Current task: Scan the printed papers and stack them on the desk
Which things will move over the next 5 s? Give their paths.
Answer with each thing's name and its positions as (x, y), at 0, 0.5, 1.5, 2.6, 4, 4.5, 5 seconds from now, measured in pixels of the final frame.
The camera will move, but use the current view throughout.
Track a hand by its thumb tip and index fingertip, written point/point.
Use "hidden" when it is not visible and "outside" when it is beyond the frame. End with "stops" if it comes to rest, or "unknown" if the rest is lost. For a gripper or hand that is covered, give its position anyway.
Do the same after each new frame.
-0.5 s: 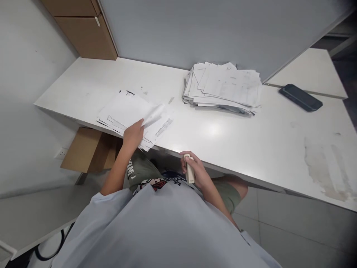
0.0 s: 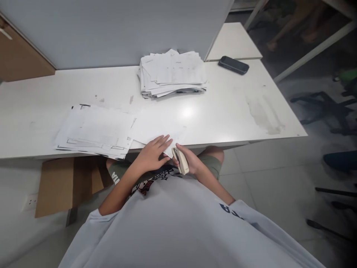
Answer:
cream stapler: (181, 161) (202, 161) (188, 162) (198, 159) (196, 150) (209, 132) (194, 144)
mostly blank white paper: (158, 136) (172, 139) (173, 134) (172, 125) (185, 122) (198, 60) (174, 67)
left hand: (169, 157)/(173, 140) (165, 154)/(178, 149) (177, 150)/(183, 141) (171, 142)/(172, 142) (184, 144)/(195, 139) (180, 81)/(192, 78) (166, 84)/(179, 67)
right hand: (175, 142)/(174, 154) (191, 147)/(192, 162) (187, 149)/(185, 150) (195, 145)/(189, 148) (201, 136)/(193, 143) (221, 122)/(208, 124) unknown

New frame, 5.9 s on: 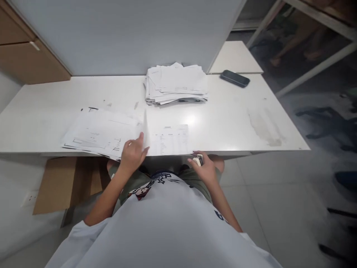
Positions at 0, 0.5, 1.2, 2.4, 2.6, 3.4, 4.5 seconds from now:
cream stapler: (198, 161) (201, 169) (207, 165) (189, 166) (189, 165) (229, 173) (168, 167)
plain white paper set: (139, 132) (178, 135) (181, 138) (179, 140) (182, 140) (179, 52) (182, 80)
paper with QR code: (100, 134) (100, 134) (100, 134) (100, 134) (100, 134) (100, 134) (144, 140)
left hand: (148, 147)/(143, 131) (175, 148)/(183, 139) (172, 151)/(184, 147) (181, 155)/(187, 151) (180, 154)/(187, 149) (170, 75)/(176, 65) (150, 154)/(150, 141)
right hand: (189, 159)/(193, 153) (196, 156)/(195, 157) (202, 153)/(199, 143) (192, 152)/(185, 159) (193, 151)/(187, 158) (240, 166)/(230, 162) (161, 157)/(164, 144)

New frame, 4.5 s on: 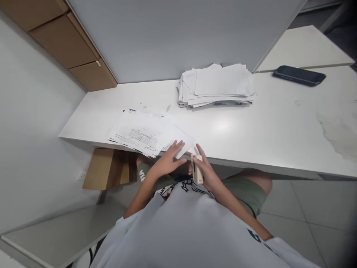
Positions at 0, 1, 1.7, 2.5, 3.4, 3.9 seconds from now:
cream stapler: (197, 169) (264, 182) (262, 181) (237, 191) (241, 169) (248, 164)
paper with QR code: (176, 138) (223, 143) (219, 150) (222, 142) (223, 138) (234, 126)
paper with oval stamp: (142, 132) (167, 139) (163, 135) stops
left hand: (179, 153)/(179, 140) (190, 154)/(194, 151) (216, 158)/(220, 157) (217, 156)/(226, 151) (221, 152)/(229, 150) (227, 140)/(238, 135)
right hand: (192, 157)/(194, 145) (259, 166)/(257, 158) (248, 164)/(238, 157) (238, 179)/(225, 176) (248, 155)/(235, 157) (255, 148)/(242, 152)

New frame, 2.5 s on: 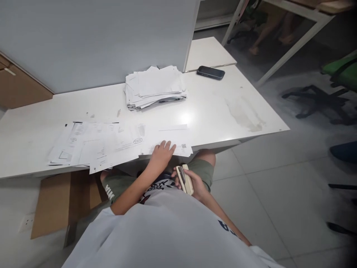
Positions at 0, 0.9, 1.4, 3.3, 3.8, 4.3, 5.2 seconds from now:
cream stapler: (185, 179) (185, 159) (186, 154) (221, 65) (186, 160) (190, 172) hidden
paper with QR code: (167, 140) (168, 136) (170, 125) (154, 83) stops
paper with oval stamp: (118, 146) (118, 146) (118, 146) hidden (143, 149) (173, 143) (170, 143)
left hand: (168, 153)/(175, 146) (171, 149)/(177, 145) (169, 138)/(176, 131) unknown
right hand: (183, 169)/(175, 169) (187, 146)/(180, 150) (187, 140)/(181, 145) (212, 63)/(219, 58) (178, 155)/(180, 154) (184, 155)/(181, 158) unknown

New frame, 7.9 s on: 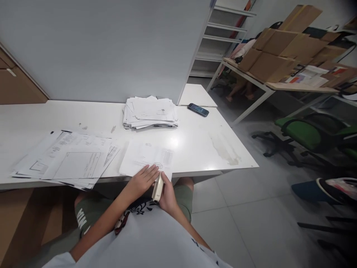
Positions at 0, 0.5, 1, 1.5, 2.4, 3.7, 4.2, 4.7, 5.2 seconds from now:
cream stapler: (158, 188) (168, 184) (195, 198) (174, 205) (153, 205) hidden (164, 177) (172, 193) (182, 191)
paper with oval stamp: (147, 160) (148, 123) (156, 107) (155, 109) stops
paper with boxed form: (77, 158) (77, 158) (77, 158) (72, 157) (127, 180) (134, 160) (164, 161) (164, 162) hidden
paper with dense text: hidden hidden hidden hidden (78, 159) (70, 156) (79, 150) (119, 144) (161, 160)
faintly printed white sheet: hidden hidden hidden hidden (98, 165) (132, 148) stops
left hand: (153, 180)/(162, 173) (133, 135)/(147, 128) (152, 115)/(157, 108) (106, 166)/(102, 155) (124, 177)/(122, 166) (46, 170)/(43, 162) (61, 157)/(55, 157) (97, 153)/(84, 151) (142, 163)/(143, 158)
right hand: (162, 172)/(160, 170) (172, 175)/(168, 168) (200, 188)/(196, 182) (175, 190)/(168, 187) (144, 194)/(143, 181) (131, 183)/(133, 172) (159, 177)/(159, 172) (164, 181)/(161, 174) (182, 177)/(185, 166)

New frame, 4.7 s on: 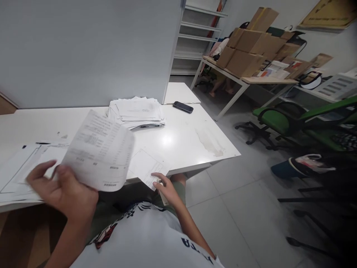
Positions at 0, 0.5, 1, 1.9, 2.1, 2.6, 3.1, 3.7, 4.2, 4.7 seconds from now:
cream stapler: (163, 194) (173, 190) (175, 186) (171, 181) (166, 203) (142, 203) (140, 208) (145, 205) (160, 195) (159, 198)
paper with dense text: (100, 153) (150, 162) (158, 163) (151, 159) (138, 148) (133, 158) (135, 164) (154, 168) (133, 110) (136, 114)
faintly printed white sheet: (112, 156) (112, 156) (112, 156) (112, 156) (112, 156) (112, 156) (112, 156) (112, 156) (112, 156) (103, 163)
left hand: (74, 166)/(59, 165) (131, 167)/(131, 162) (141, 168)/(138, 154) (134, 162)/(133, 158) (131, 159)/(128, 154) (126, 173)/(124, 165) (121, 184)/(120, 179) (137, 182)/(138, 178) (127, 112)/(122, 108) (125, 181)/(127, 163)
right hand: (154, 183)/(152, 176) (171, 177)/(175, 165) (171, 177)/(171, 175) (171, 164)/(173, 161) (173, 179)/(169, 177) (138, 190)/(133, 191) (137, 194)/(129, 198) (142, 188)/(141, 200) (160, 180)/(154, 182) (156, 185)/(153, 188)

